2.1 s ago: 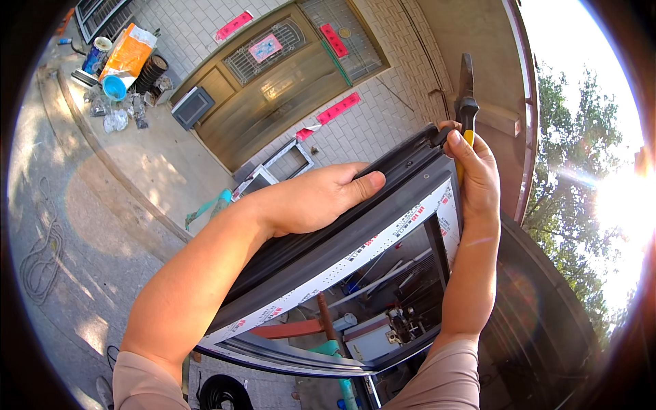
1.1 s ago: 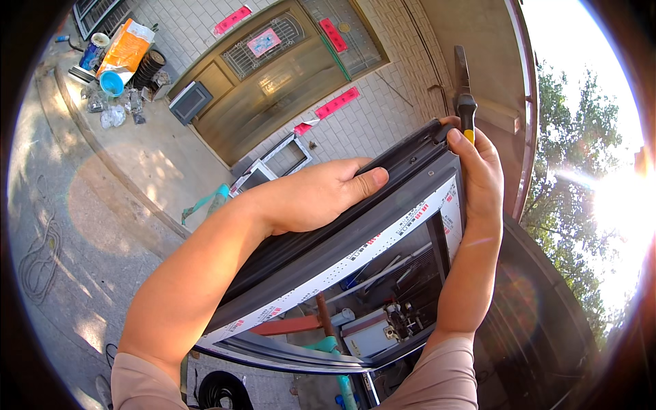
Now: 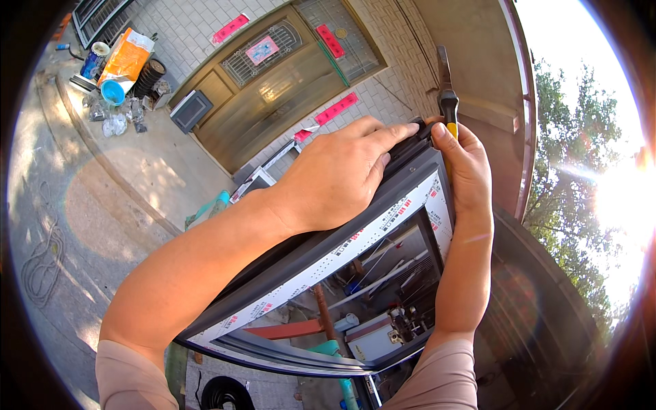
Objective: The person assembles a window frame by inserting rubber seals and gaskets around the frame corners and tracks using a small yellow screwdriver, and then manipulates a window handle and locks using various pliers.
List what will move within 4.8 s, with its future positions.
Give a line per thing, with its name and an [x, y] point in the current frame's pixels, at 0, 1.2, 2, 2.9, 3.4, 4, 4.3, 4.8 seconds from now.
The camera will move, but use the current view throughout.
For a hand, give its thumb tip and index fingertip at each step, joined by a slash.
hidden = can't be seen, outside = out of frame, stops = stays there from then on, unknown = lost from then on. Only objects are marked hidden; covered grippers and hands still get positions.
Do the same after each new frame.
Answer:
yellow-handled cutting pliers: [449, 108] [449, 109] [448, 108] [450, 108] [478, 113] [476, 114] [471, 109] [462, 108]
small black corner piece: [424, 129] [423, 131] [427, 127] [425, 131] [442, 125] [433, 119] stops
left hand: [382, 156]/[407, 130] [383, 149]/[406, 133] [384, 151]/[406, 134] [380, 149]/[405, 134] [403, 132]/[410, 120] [421, 115]/[417, 112] [422, 117]/[414, 114] [431, 113]/[434, 108]
right hand: [437, 125]/[428, 122] [432, 127]/[426, 122] [440, 127]/[428, 124] [437, 128]/[427, 118] [453, 128]/[444, 117] [449, 132]/[440, 114] [454, 117]/[437, 110] [444, 122]/[433, 125]

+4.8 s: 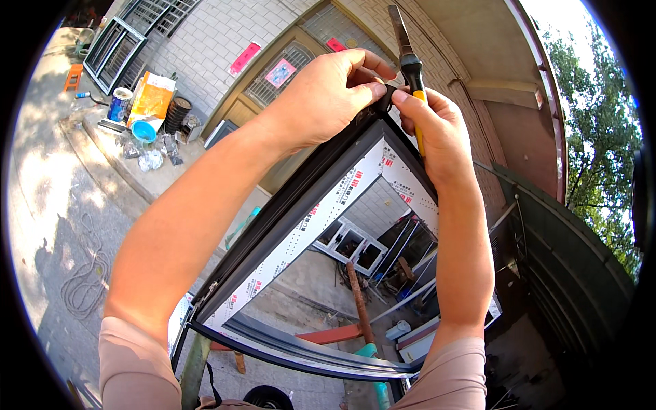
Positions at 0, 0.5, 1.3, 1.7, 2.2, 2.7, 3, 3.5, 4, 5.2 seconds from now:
left hand: [380, 89]/[387, 84] [382, 100]/[392, 89] [371, 108]/[394, 97] [372, 112]/[392, 97] [369, 114]/[386, 96] [370, 116]/[388, 98] stops
right hand: [396, 94]/[391, 101] [398, 91]/[391, 101] [395, 90]/[399, 106] [397, 91]/[402, 109] [400, 95]/[405, 103] [393, 95]/[393, 105] stops

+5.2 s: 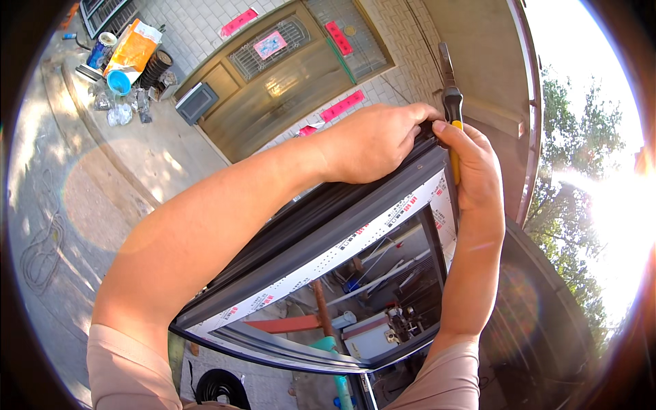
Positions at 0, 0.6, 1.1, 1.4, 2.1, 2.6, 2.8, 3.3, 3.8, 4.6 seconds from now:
yellow-handled cutting pliers: [453, 106] [456, 105] [456, 106] [457, 107] [473, 154] [457, 168] [465, 163] [457, 166] [461, 169] [470, 159]
left hand: [415, 132]/[431, 122] [415, 133]/[435, 121] [420, 137]/[438, 121] [419, 140]/[434, 121] [412, 138]/[428, 122] [412, 135]/[426, 117] [412, 136]/[426, 118] [414, 137]/[426, 117] [405, 136]/[420, 102] [392, 153]/[381, 156]
right hand: [440, 122]/[434, 128] [437, 123]/[430, 124] [439, 123]/[432, 127] [439, 124]/[431, 129] [464, 176]/[460, 169] [454, 193]/[452, 187] stops

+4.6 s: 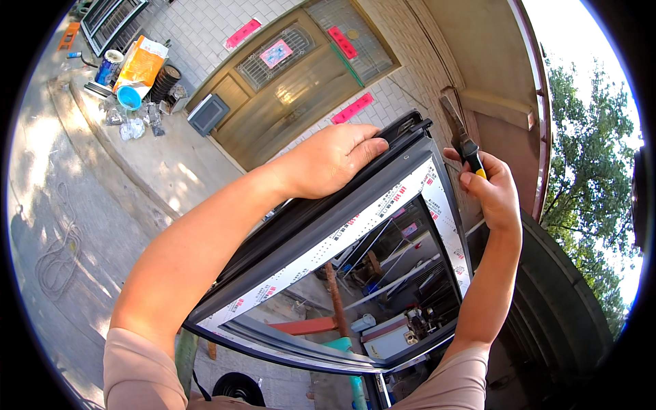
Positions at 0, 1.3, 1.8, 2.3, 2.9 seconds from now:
yellow-handled cutting pliers: [467, 149] [472, 159] [472, 149] [459, 154] [454, 154]
right hand: [459, 185]/[453, 174] [471, 178]/[465, 174] [471, 171]/[465, 167] [470, 169]/[464, 172] [468, 161]/[458, 172]

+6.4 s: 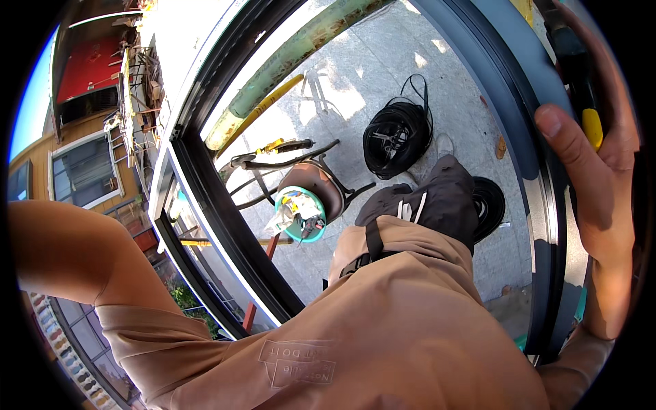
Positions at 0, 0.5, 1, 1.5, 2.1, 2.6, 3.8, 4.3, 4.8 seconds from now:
yellow-handled cutting pliers: [576, 77] [555, 64] [536, 69] [524, 78] [510, 85] [510, 88] [493, 58] [405, 47] [380, 40]
dark window sash with white film: [533, 174] [501, 126] [480, 95] [248, 226] [288, 203] [301, 203] [300, 217] [280, 240] [275, 239]
black window handle: hidden hidden hidden outside outside outside outside [207, 327] [248, 321]
right hand: [548, 109]/[557, 19] [536, 111]/[540, 14] [524, 110]/[526, 10] [522, 117]/[518, 13] [515, 127]/[506, 25] [514, 129]/[505, 32] [506, 104]/[478, 15] [432, 78]/[364, 10] [414, 71]/[351, 10]

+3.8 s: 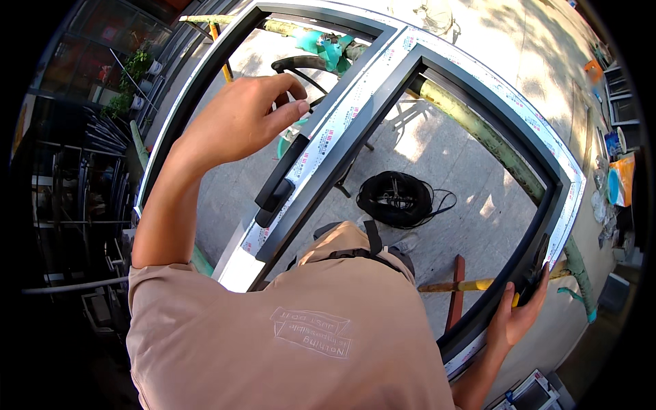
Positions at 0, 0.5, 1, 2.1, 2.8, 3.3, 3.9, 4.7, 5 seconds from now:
yellow-handled cutting pliers: [533, 275] [529, 236] [528, 221] [526, 222] [522, 222] [523, 226] [522, 224] [524, 222] [481, 188]
dark window sash with white film: [410, 200] [395, 196] [398, 193] [398, 193] [398, 193] [406, 195] [406, 192] [404, 198] [398, 203]
black window handle: [281, 179] [286, 168] [302, 206] [302, 240] [311, 236] [318, 207] [320, 203] [317, 203] [311, 205]
left hand: [308, 112]/[300, 101] [310, 163]/[309, 134] [319, 229]/[335, 212] [305, 262]/[302, 237] [314, 251]/[306, 230] [327, 221]/[309, 207] [329, 215]/[310, 201] [315, 215]/[304, 182] [295, 235]/[270, 187]
right hand: [515, 288]/[548, 264] [517, 251]/[544, 217] [515, 240]/[542, 206] [512, 240]/[539, 207] [510, 242]/[536, 208] [509, 243]/[536, 208] [509, 243]/[536, 209] [510, 240]/[537, 205] [462, 210]/[484, 158]

